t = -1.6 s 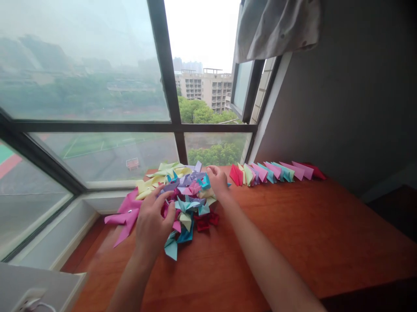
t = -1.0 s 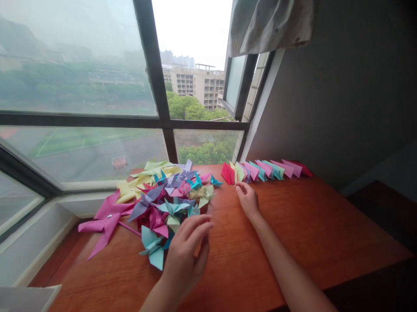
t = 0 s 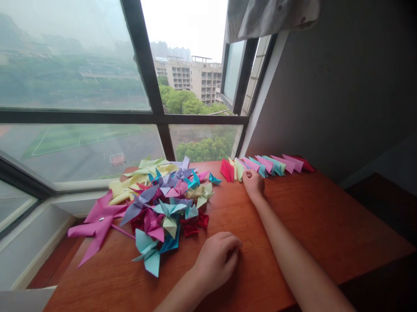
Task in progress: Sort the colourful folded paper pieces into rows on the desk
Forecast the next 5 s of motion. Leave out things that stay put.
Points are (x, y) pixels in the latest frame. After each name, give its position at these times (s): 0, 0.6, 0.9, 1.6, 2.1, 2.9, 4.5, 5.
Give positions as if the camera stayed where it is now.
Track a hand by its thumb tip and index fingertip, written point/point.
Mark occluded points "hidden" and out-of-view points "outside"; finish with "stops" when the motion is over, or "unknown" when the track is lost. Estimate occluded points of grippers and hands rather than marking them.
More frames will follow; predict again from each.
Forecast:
light green paper plane: (239, 169) (238, 184) (237, 186) (237, 187) (235, 183) (267, 210) hidden hidden
left hand: (232, 252)/(242, 254) (232, 252)/(241, 254) (232, 252)/(241, 254) (233, 251)/(241, 253) (232, 250)/(241, 252) (231, 249)/(240, 250) (244, 191)/(242, 178) (241, 170)/(236, 169)
right hand: (245, 173)/(244, 175) (249, 193)/(246, 193) (243, 194)/(245, 188) (245, 188)/(245, 190) (241, 189)/(238, 181) (278, 211)/(274, 208) unknown

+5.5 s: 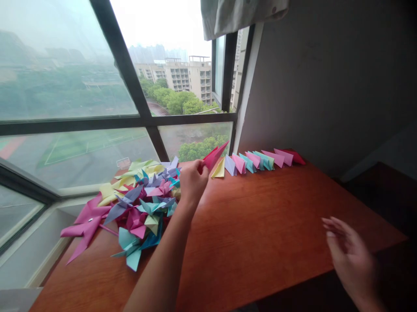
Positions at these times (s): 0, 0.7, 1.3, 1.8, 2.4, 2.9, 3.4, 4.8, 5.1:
red paper plane: (213, 158) (124, 187) (130, 201) stops
yellow paper plane: (218, 169) (218, 169) (218, 169) (218, 169) (216, 166) (217, 167) (217, 178) (111, 196) (111, 196)
lavender paper plane: (230, 166) (230, 166) (227, 165) (235, 171) (220, 181) stops
pink and teal paper plane bunch: (240, 164) (239, 163) (236, 163) (237, 181) (238, 188) (234, 183) (234, 184) (227, 187) (209, 197)
left hand: (204, 168)/(206, 167) (134, 197)/(132, 196) (198, 211)/(205, 206) (224, 196)/(225, 189) (225, 181)/(221, 175) (212, 172)/(215, 170) (216, 184)/(217, 178) (201, 202)/(199, 187) (210, 192)/(210, 188)
right hand: (330, 234)/(331, 220) (233, 172)/(236, 164) (236, 168)/(232, 165) (245, 174)/(243, 174) (247, 175)/(244, 177) (237, 181)/(237, 174) (241, 184)/(236, 179) (229, 192)/(228, 183) (216, 202)/(213, 197)

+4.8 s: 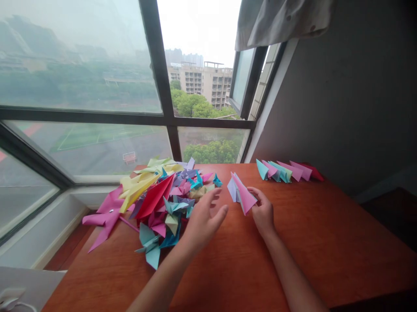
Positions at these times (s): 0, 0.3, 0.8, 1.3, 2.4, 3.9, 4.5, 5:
lavender paper plane: (233, 188) (233, 188) (233, 188) (236, 185) (234, 187) (197, 181) stops
pink and teal paper plane bunch: (244, 194) (228, 201) (233, 210) (236, 217) (222, 195) (167, 176) stops
teal and pink paper plane bunch: (266, 170) (266, 170) (266, 170) (266, 170) (266, 170) (266, 167) (264, 171) (251, 187)
teal and green paper plane bunch: (283, 172) (283, 172) (283, 172) (283, 172) (283, 172) (280, 169) (273, 173) (265, 205)
left hand: (226, 206)/(223, 191) (234, 198)/(230, 193) (233, 204)/(229, 198) (237, 207)/(234, 201) (222, 192)/(226, 184) (269, 176)/(264, 166) (267, 171)/(263, 168) (247, 189)/(249, 189)
right hand: (248, 199)/(247, 190) (237, 208)/(233, 202) (244, 205)/(238, 204) (239, 190)/(240, 186) (233, 201)/(231, 188) (286, 169)/(287, 164) (276, 176)/(274, 175) (273, 201)/(267, 203)

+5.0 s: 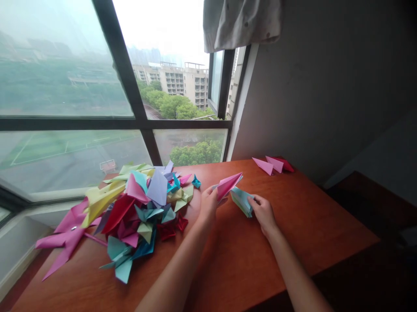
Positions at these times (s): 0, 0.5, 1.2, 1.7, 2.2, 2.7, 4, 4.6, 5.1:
teal and pink paper plane bunch: (227, 185) (130, 221) (145, 213) (151, 214) (122, 217) (131, 214) stops
teal and green paper plane bunch: (242, 201) (221, 217) (182, 232) (218, 225) (149, 203) (157, 233) stops
pink and red paper plane bunch: (274, 165) (274, 165) (274, 165) (274, 165) (274, 165) (274, 165) (272, 166) (254, 173) (244, 177)
left hand: (223, 187)/(226, 187) (121, 251)/(120, 230) (140, 230)/(143, 216) (140, 232)/(146, 217) (118, 248)/(119, 229) (164, 230)/(169, 216) unknown
right hand: (248, 196)/(244, 199) (229, 216)/(226, 217) (189, 228)/(189, 234) (225, 224)/(224, 229) (165, 215)/(162, 211) (228, 210)/(226, 206) (282, 168)/(281, 166) (263, 172)/(261, 170) (251, 181)/(250, 184)

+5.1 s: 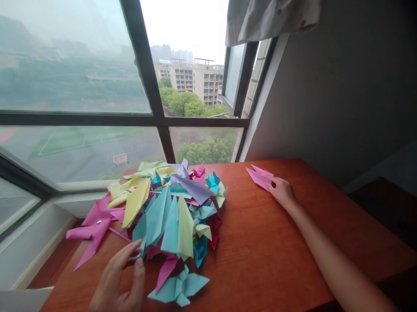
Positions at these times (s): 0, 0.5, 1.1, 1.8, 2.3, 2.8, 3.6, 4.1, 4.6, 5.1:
pink and red paper plane bunch: (262, 179) (231, 181) (162, 203) (168, 198) (180, 202) (174, 199) (172, 203) stops
left hand: (141, 260)/(139, 244) (153, 261)/(150, 245) (142, 261)/(142, 247) (175, 216)/(169, 195) (188, 227)/(188, 206) (176, 215)/(172, 202) (104, 217)/(109, 208) (123, 222)/(126, 215) stops
right hand: (269, 183)/(268, 185) (240, 192)/(237, 193) (232, 197)/(230, 195) (217, 220)/(211, 216) (234, 189)/(232, 184) (222, 198)/(219, 192) (244, 193)/(239, 192) (239, 197)/(235, 197) (236, 200)/(231, 200) (236, 200)/(231, 200)

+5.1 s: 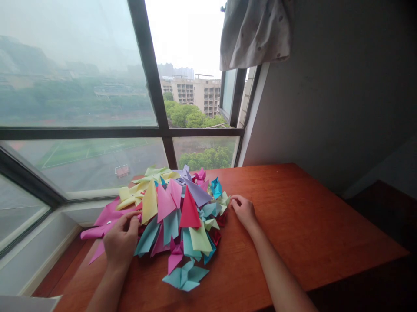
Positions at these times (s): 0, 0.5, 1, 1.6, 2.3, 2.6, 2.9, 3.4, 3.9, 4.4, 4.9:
left hand: (137, 219)/(139, 213) (128, 233)/(131, 230) (134, 233)/(135, 230) (137, 234)/(138, 231) stops

